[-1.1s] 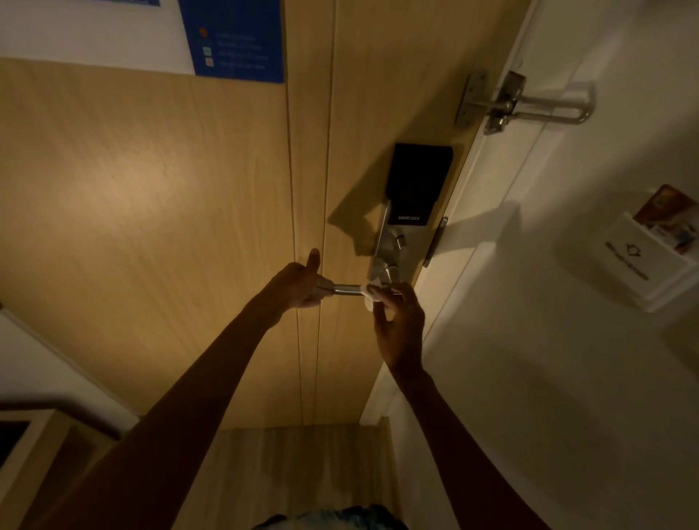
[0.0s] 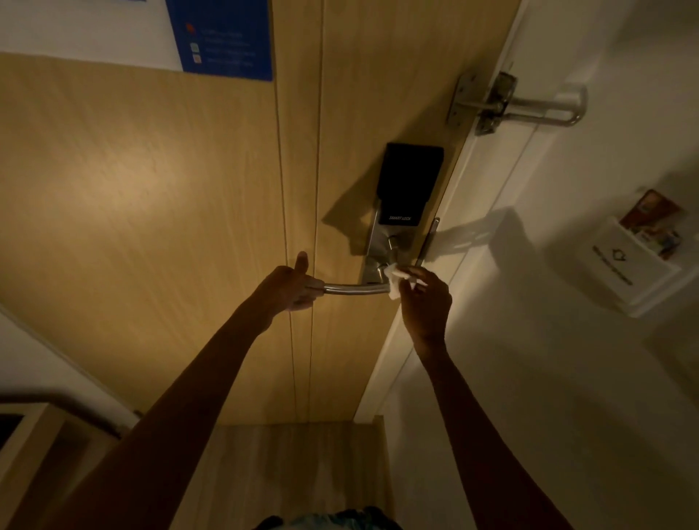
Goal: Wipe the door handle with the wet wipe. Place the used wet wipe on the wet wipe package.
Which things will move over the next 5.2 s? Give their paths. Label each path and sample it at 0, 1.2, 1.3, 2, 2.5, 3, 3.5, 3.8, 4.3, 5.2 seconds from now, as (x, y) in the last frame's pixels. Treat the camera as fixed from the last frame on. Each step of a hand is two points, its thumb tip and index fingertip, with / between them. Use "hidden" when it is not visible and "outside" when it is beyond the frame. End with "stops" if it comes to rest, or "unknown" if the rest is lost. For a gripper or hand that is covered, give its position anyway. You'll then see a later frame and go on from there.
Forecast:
crumpled white wet wipe: (395, 280) (393, 276) (393, 278) (381, 292) (371, 286) (333, 294) (340, 290) (357, 290) (376, 288) (222, 340)
left hand: (308, 255)/(325, 286) (305, 252)/(326, 286) (305, 253)/(326, 287) (304, 256)/(324, 286) (291, 254)/(323, 288) (288, 260)/(322, 288) (286, 262)/(323, 287) (301, 267)/(317, 281) (321, 276)/(324, 300) (98, 379)/(97, 373)
right hand: (403, 277)/(405, 267) (384, 269)/(394, 272) (383, 272)/(393, 277) (375, 297)/(385, 290) (372, 301)/(374, 279) (339, 299)/(333, 288) (336, 295)/(337, 283) (356, 298)/(356, 282) (374, 294)/(375, 281) (218, 342)/(221, 324)

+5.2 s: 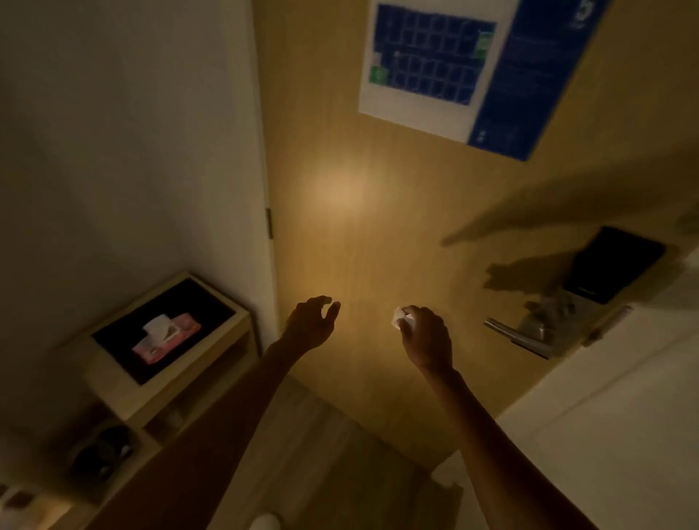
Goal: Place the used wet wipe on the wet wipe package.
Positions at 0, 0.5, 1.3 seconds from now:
crumpled white wet wipe: (402, 318) (231, 292) (187, 267)
left hand: (337, 302)/(330, 300) (161, 308)/(162, 308) (140, 281)/(127, 283)
right hand: (400, 318)/(405, 308) (232, 295)/(235, 287) (191, 265)/(190, 265)

